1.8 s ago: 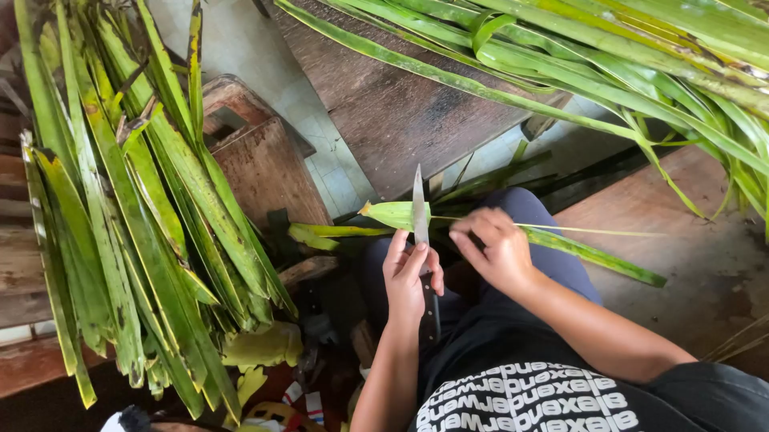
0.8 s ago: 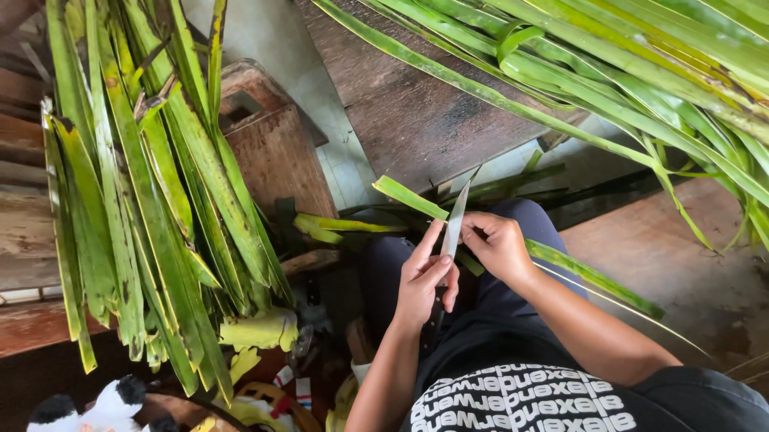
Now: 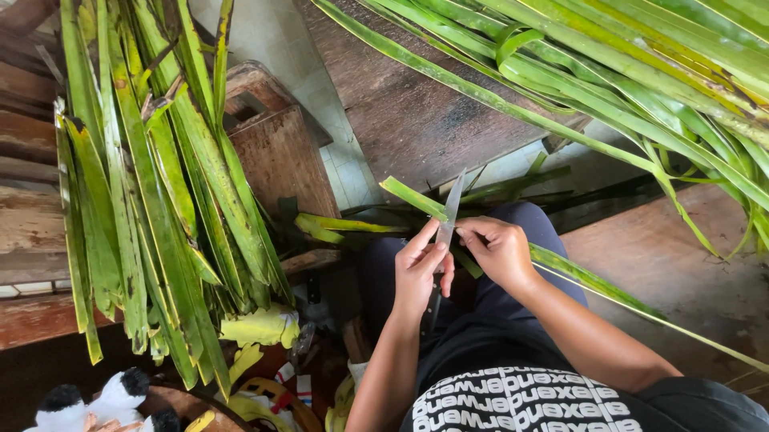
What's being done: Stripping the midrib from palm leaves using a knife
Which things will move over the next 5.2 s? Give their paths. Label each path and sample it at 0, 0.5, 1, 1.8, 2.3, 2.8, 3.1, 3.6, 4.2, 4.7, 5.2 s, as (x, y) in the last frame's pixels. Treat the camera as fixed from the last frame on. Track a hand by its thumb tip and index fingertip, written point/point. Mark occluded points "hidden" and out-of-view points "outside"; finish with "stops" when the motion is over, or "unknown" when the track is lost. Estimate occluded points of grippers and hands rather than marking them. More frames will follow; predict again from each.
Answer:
black-handled knife: (443, 246) (445, 246) (430, 239) (438, 240) (444, 247) (438, 241) (430, 234) (423, 241) (394, 239) (429, 236) (454, 251)
palm leaf with thin pale midrib: (543, 268) (460, 227) (460, 231) (463, 227) (469, 230) (473, 230) (469, 220) (579, 263) (577, 259) (566, 265) (565, 269)
left hand: (443, 246)/(438, 214) (447, 242)/(444, 213) (430, 232)/(430, 211) (438, 242)/(401, 208) (446, 246)/(405, 209) (438, 240)/(424, 210) (429, 234)/(423, 211) (416, 233)/(414, 212) (383, 230)/(376, 213) (425, 237)/(418, 211) (452, 252)/(442, 216)
right hand: (466, 230)/(456, 231) (462, 231)/(458, 236) (465, 239)/(461, 243) (464, 233)/(458, 228) (473, 237)/(467, 233) (466, 235)/(461, 230) (462, 229)/(460, 226) (467, 226)/(463, 221) (481, 216)/(476, 212) (461, 231)/(454, 225) (466, 229)/(460, 224)

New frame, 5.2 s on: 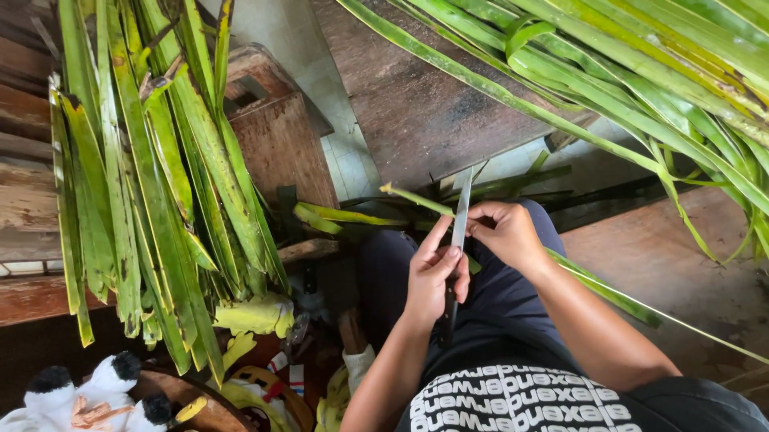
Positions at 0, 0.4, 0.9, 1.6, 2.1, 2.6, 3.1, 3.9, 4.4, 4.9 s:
black-handled knife: (457, 248) (452, 244) (447, 238) (440, 231) (425, 227) (430, 225) (425, 224) (430, 234) (404, 217) (437, 235)
palm leaf with thin pale midrib: (567, 270) (558, 273) (551, 275) (465, 222) (584, 299) (588, 298) (598, 312) (582, 293) (597, 301) (553, 265)
left hand: (455, 250)/(446, 213) (452, 244)/(444, 211) (446, 235)/(437, 208) (441, 229)/(433, 204) (424, 220)/(396, 189) (430, 224)/(398, 190) (424, 223)/(406, 195) (429, 227)/(410, 195) (407, 236)/(383, 200) (436, 234)/(428, 199)
right hand: (469, 227)/(463, 222) (466, 225)/(459, 222) (464, 223)/(456, 227) (459, 222)/(450, 221) (469, 236)/(454, 230) (464, 229)/(452, 220) (464, 232)/(455, 224) (454, 220)/(446, 211) (469, 209)/(464, 205) (459, 222)/(452, 219)

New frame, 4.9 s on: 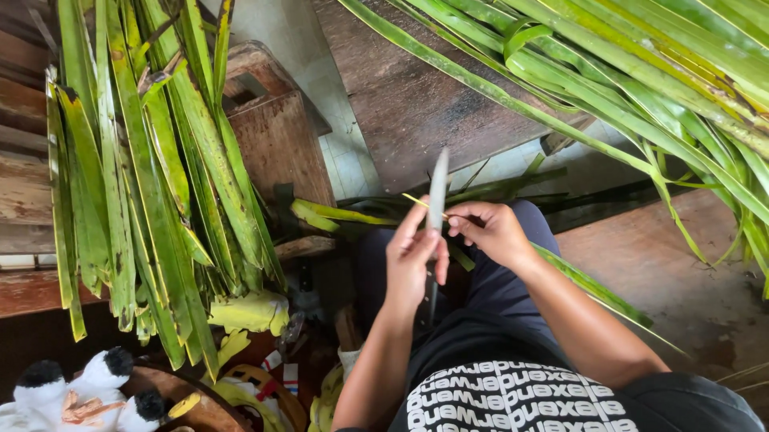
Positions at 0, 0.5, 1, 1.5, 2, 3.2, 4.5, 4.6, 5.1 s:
black-handled knife: (433, 234) (448, 242) (428, 231) (422, 229) (400, 219) (417, 225) (430, 227) (442, 233) (425, 227)
palm leaf with thin pale midrib: (547, 264) (542, 265) (550, 275) (558, 275) (567, 277) (565, 277) (555, 272) stops
left hand: (432, 233)/(424, 198) (450, 242)/(442, 205) (429, 229)/(419, 197) (422, 225)/(409, 195) (398, 211)/(385, 188) (416, 218)/(401, 191) (431, 225)/(421, 196) (443, 231)/(436, 199) (426, 224)/(417, 196)

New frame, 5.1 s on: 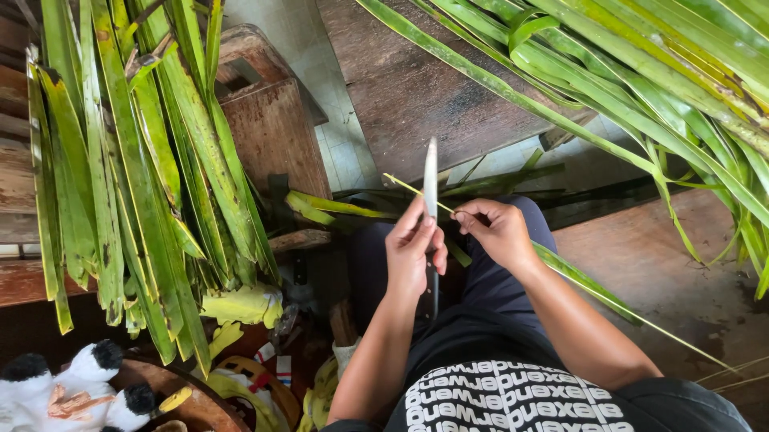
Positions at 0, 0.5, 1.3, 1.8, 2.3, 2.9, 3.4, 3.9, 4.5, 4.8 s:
black-handled knife: (430, 223) (417, 220) (427, 222) (444, 230) (447, 234) (436, 225) stops
palm leaf with thin pale midrib: (561, 271) (572, 278) (574, 286) (561, 268) (570, 273) (572, 273) (578, 279) (587, 274) stops
left hand: (431, 219)/(423, 191) (416, 215)/(404, 189) (428, 220)/(408, 188) (443, 230)/(433, 195) (446, 229)/(441, 198) (437, 222)/(432, 194) (441, 223)/(433, 195) (444, 220)/(439, 197) (440, 221)/(416, 185) (441, 221)/(416, 184)

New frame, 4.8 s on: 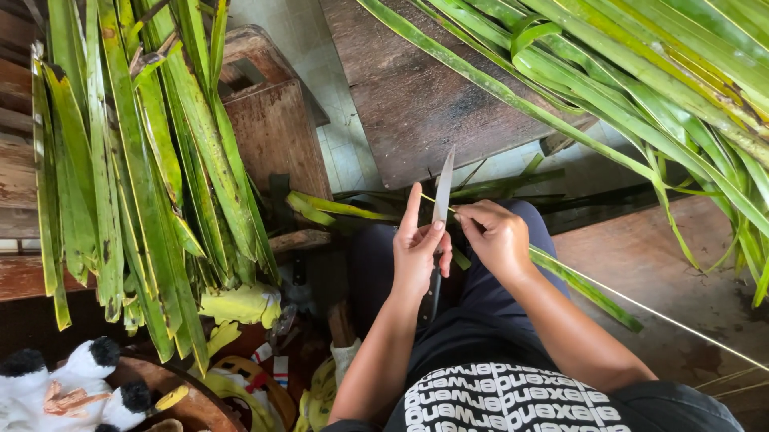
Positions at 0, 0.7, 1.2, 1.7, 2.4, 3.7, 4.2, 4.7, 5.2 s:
black-handled knife: (437, 229) (409, 217) (412, 221) (449, 239) (426, 223) (453, 239) (417, 227) (459, 241) (458, 242)
palm leaf with thin pale midrib: (589, 278) (591, 281) (571, 270) (556, 263) (565, 265) (576, 273) (577, 266) (556, 262) (552, 262)
left hand: (440, 223)/(415, 186) (404, 209)/(390, 184) (413, 215)/(400, 185) (451, 233)/(443, 198) (424, 217)/(413, 190) (456, 235)/(445, 203) (414, 221)/(387, 193) (461, 238)/(452, 202) (461, 239)/(454, 204)

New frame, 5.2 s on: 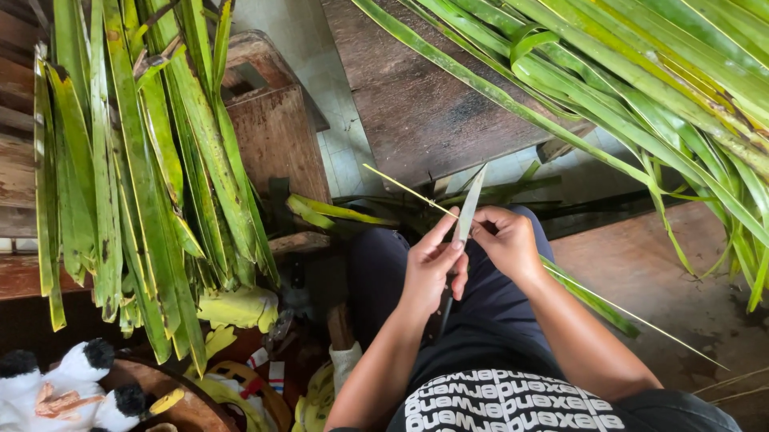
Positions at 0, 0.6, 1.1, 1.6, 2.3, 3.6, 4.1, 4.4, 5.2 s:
black-handled knife: (457, 247) (456, 246) (419, 230) (445, 240) (418, 232) (449, 246) (424, 237) (451, 246) (434, 238)
palm leaf with thin pale midrib: (550, 269) (548, 269) (555, 274) (536, 261) (549, 267) (574, 280) (581, 278) stops
left hand: (460, 244)/(454, 210) (458, 242)/(452, 210) (416, 225)/(399, 195) (443, 239)/(432, 202) (417, 225)/(403, 199) (451, 243)/(439, 216) (422, 230)/(410, 205) (455, 244)/(434, 210) (435, 233)/(422, 208)

